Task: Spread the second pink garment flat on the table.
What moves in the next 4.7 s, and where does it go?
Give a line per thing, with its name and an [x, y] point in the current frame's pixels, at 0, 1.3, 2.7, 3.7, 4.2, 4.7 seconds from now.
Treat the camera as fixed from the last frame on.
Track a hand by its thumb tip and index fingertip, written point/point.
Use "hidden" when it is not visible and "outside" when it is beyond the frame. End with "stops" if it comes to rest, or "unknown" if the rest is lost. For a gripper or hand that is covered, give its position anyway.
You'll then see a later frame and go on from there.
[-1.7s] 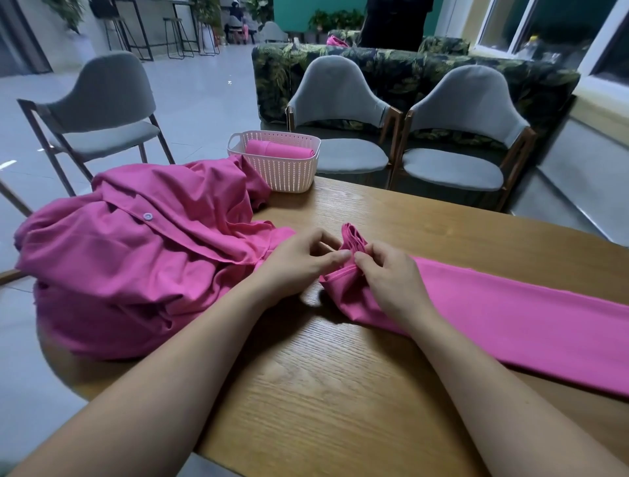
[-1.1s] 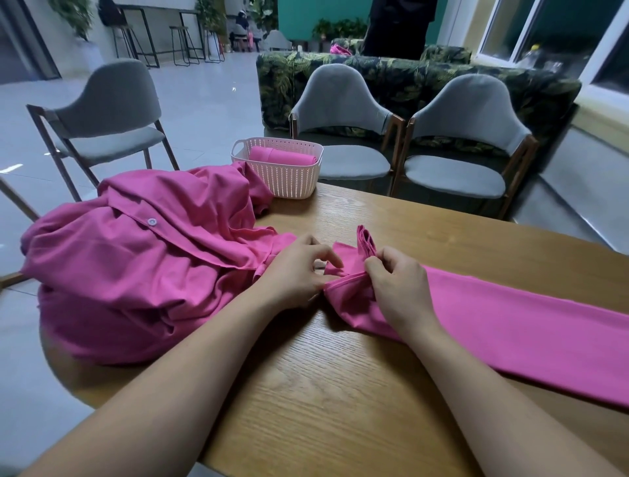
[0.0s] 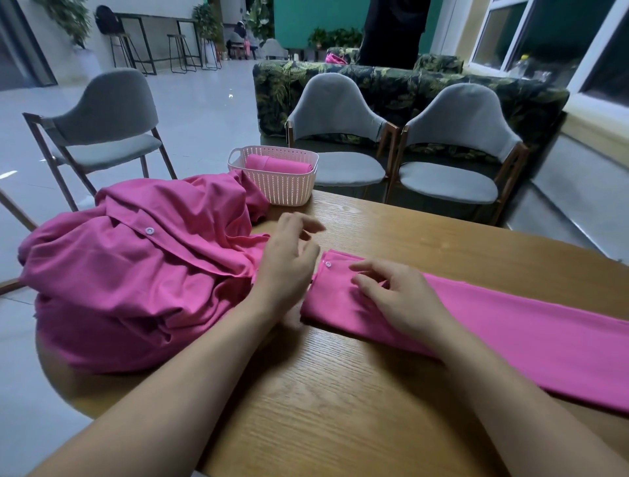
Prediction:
folded pink garment with tie strap: [482, 329] [508, 290] [465, 322] [444, 303] [458, 297] [462, 306]
left hand: [311, 246]/[322, 231] [394, 297]/[391, 292] [396, 295]/[395, 291] [420, 315]/[420, 307] [456, 405]/[454, 370] [419, 386]/[435, 373]
right hand: [358, 279]/[349, 270] [414, 244]/[416, 229] [439, 250]/[446, 240] [419, 270]/[428, 252] [456, 317]/[451, 309] [460, 411]/[454, 372]

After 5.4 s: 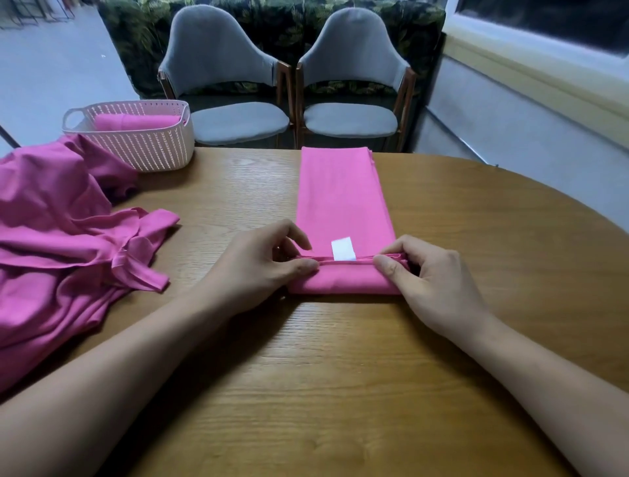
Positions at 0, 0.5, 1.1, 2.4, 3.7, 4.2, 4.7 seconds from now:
folded pink garment with tie strap: [343, 221] [343, 222] [343, 215] [343, 213] [343, 203] [343, 199] [342, 195]
left hand: [315, 265]/[308, 250] [312, 277]/[327, 277] [319, 262]/[321, 254] [318, 266]/[324, 251] [318, 240]/[322, 231] [325, 244]/[317, 232] [319, 231]/[313, 222]
right hand: [380, 262]/[383, 267] [396, 275]/[379, 278] [376, 271]/[378, 270] [374, 264]/[376, 257] [364, 243]/[367, 238] [379, 228]/[369, 227] [359, 241]/[363, 228]

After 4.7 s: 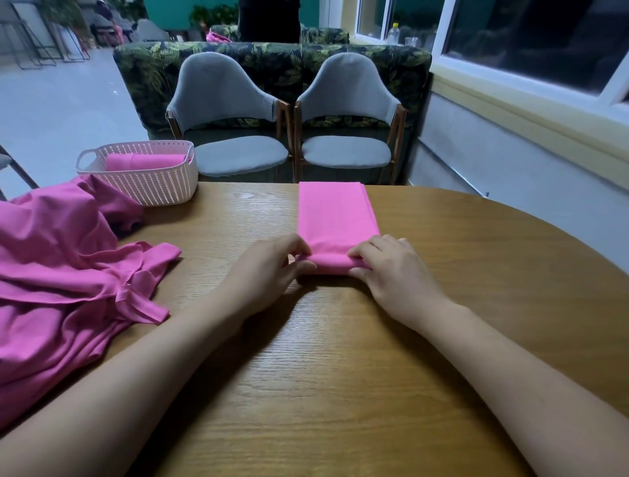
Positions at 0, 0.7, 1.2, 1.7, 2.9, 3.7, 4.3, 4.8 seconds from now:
folded pink garment with tie strap: [335, 229] [336, 245] [335, 241] [335, 238] [335, 236] [337, 234] [336, 241] [336, 234]
left hand: [314, 264]/[308, 255] [313, 284]/[323, 281] [318, 287]/[321, 273] [318, 289]/[308, 264] [312, 268]/[316, 262] [317, 274]/[311, 254] [319, 266]/[316, 263] [319, 283]/[320, 251]
right hand: [353, 272]/[356, 260] [353, 286]/[354, 286] [343, 288]/[351, 279] [349, 271]/[349, 262] [348, 261]/[345, 257] [351, 266]/[350, 255] [341, 282]/[345, 263] [339, 282]/[346, 254]

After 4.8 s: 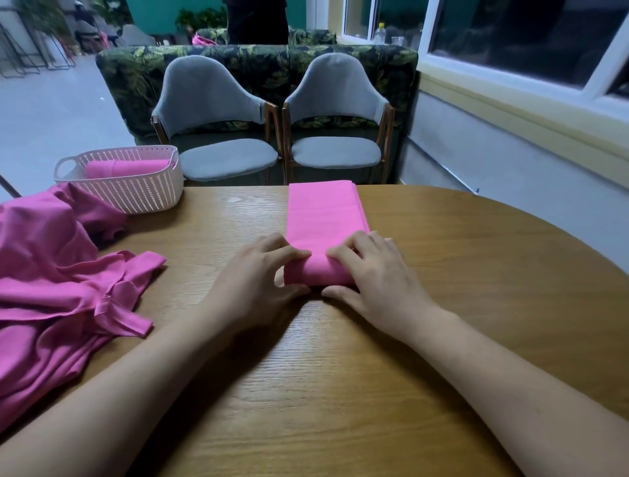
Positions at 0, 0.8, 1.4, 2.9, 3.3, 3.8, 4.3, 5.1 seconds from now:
folded pink garment with tie strap: [324, 236] [329, 239] [329, 235] [330, 243] [329, 239] [327, 252] [332, 245] [328, 259]
left hand: [308, 287]/[309, 254] [305, 267]/[304, 272] [309, 282]/[307, 248] [310, 291]/[305, 254] [305, 266]/[301, 250] [315, 280]/[309, 266] [309, 264]/[309, 256] [313, 261]/[305, 281]
right hand: [329, 285]/[335, 256] [328, 295]/[339, 268] [330, 277]/[335, 244] [328, 275]/[334, 253] [328, 284]/[336, 249] [339, 281]/[338, 263] [327, 293]/[331, 250] [326, 304]/[335, 256]

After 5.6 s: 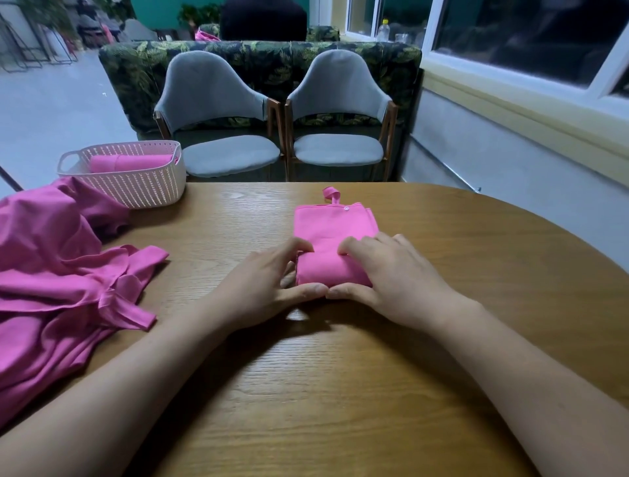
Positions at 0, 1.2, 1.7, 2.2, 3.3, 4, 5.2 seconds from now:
folded pink garment with tie strap: [331, 251] [332, 267] [334, 271] [336, 272] [331, 276] [329, 243] [367, 237]
left hand: [325, 289]/[312, 255] [321, 261]/[316, 264] [327, 278]/[314, 272] [328, 292]/[321, 261] [325, 307]/[314, 257] [330, 275]/[318, 203] [326, 269]/[320, 254]
right hand: [330, 288]/[344, 256] [331, 308]/[342, 263] [336, 310]/[350, 259] [337, 301]/[345, 257] [339, 309]/[342, 253] [328, 282]/[345, 238] [346, 241]/[367, 215]

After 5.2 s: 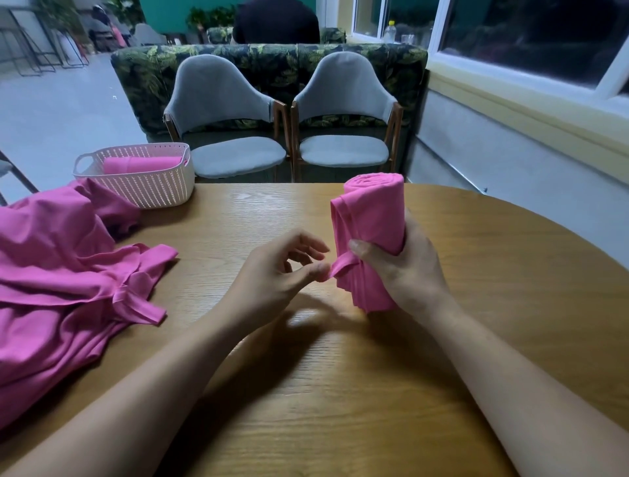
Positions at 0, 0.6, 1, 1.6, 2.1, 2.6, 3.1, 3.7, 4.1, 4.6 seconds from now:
folded pink garment with tie strap: [371, 236] [377, 233] [375, 234] [383, 226] [376, 231] [330, 248] [340, 227] [328, 238] [339, 243] [337, 240]
left hand: [331, 267]/[325, 253] [339, 277]/[321, 278] [366, 312]/[346, 315] [334, 287]/[342, 264] [354, 299]/[327, 217] [328, 272]/[307, 244] [314, 240]/[289, 220] [332, 241]/[324, 251] [304, 224]/[299, 241] [304, 240]/[299, 233]
right hand: [350, 240]/[371, 215] [357, 236]/[380, 219] [357, 236]/[382, 222] [358, 226]/[390, 206] [372, 218]/[367, 220] [358, 239]/[374, 198] [339, 263]/[363, 229] [325, 269]/[344, 274] [329, 251]/[337, 255] [330, 249]/[329, 258]

